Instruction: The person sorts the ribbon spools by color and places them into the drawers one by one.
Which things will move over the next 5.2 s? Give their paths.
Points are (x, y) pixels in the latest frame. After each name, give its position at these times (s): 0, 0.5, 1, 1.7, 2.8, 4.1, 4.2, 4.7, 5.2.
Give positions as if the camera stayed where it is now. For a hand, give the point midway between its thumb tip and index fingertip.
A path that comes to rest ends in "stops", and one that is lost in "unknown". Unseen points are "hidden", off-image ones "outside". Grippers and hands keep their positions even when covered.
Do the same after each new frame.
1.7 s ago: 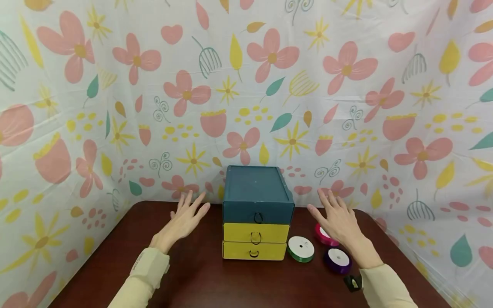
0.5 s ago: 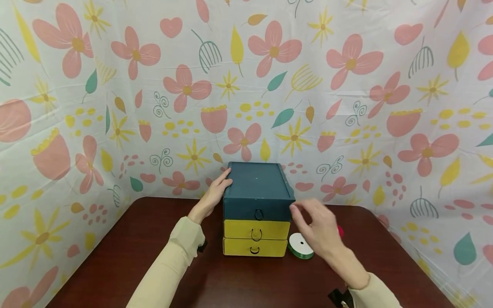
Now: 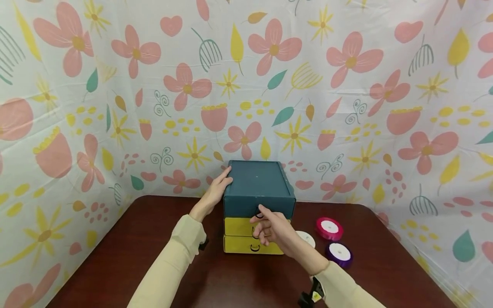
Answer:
teal drawer: (259, 208) (258, 208) (260, 211) (261, 216) (262, 225) (262, 229) stops
right hand: (262, 215) (260, 216) (262, 223) (263, 234) (264, 254) (311, 253) (318, 242) (313, 221) (300, 237)

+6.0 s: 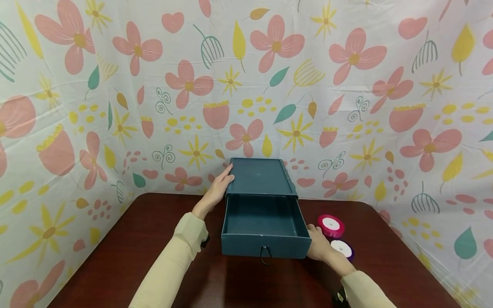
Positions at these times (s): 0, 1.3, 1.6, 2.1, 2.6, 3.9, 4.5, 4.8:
green ribbon spool: hidden (316, 216) (319, 207) (311, 198) (284, 205) (262, 216) stops
right hand: (304, 239) (318, 214) (319, 205) (309, 195) (283, 203) (264, 216) (274, 230) (278, 273)

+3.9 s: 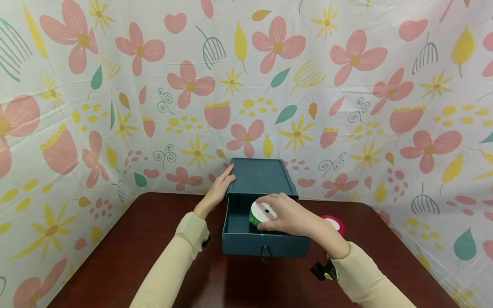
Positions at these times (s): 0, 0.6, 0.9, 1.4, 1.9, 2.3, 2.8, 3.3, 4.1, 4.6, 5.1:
teal drawer: (265, 227) (265, 227) (265, 227) (265, 226) (265, 225) (265, 220) (264, 215) (263, 212) (262, 205) stops
right hand: (265, 215) (275, 229) (278, 272) (265, 261) (267, 253) (267, 243) (266, 232) (265, 224) (264, 213) (261, 222) (256, 236)

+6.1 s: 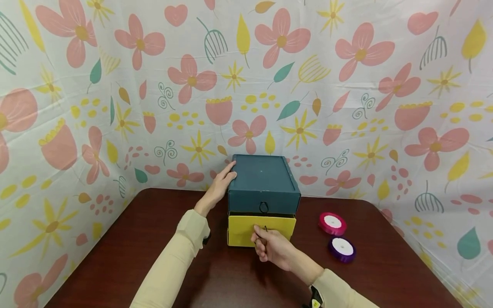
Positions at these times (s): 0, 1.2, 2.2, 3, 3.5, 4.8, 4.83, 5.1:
yellow drawer: (261, 227) (262, 232) (263, 239) (263, 243) stops
right hand: (261, 234) (263, 252) (264, 269) (264, 277) (270, 296) (339, 236) (339, 237) (341, 244)

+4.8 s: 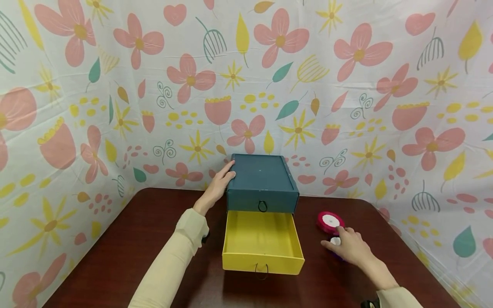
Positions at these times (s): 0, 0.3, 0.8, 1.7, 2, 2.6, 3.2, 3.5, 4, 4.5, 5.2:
purple ribbon spool: (337, 245) (337, 244) (336, 244) (323, 233) (316, 227) (298, 224) (274, 226) (268, 229) (260, 233) (261, 229) (261, 229)
right hand: (337, 236) (339, 243) (340, 243) (325, 230) (317, 223) (299, 220) (275, 226) (269, 228) (264, 226) (265, 261) (261, 275)

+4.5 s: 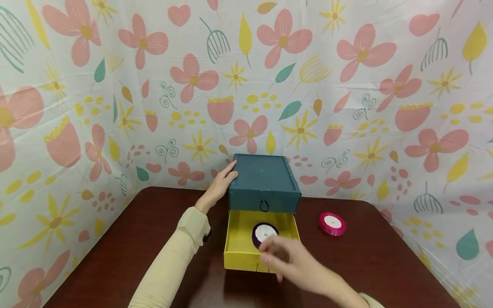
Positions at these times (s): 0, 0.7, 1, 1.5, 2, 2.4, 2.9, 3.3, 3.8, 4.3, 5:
yellow drawer: (263, 243) (264, 243) (264, 242) (265, 239) (265, 234) (264, 231) (262, 227) (262, 224) stops
right hand: (267, 260) (263, 274) (266, 272) (267, 264) (266, 254) (265, 246) (264, 237) (263, 229) (260, 242) stops

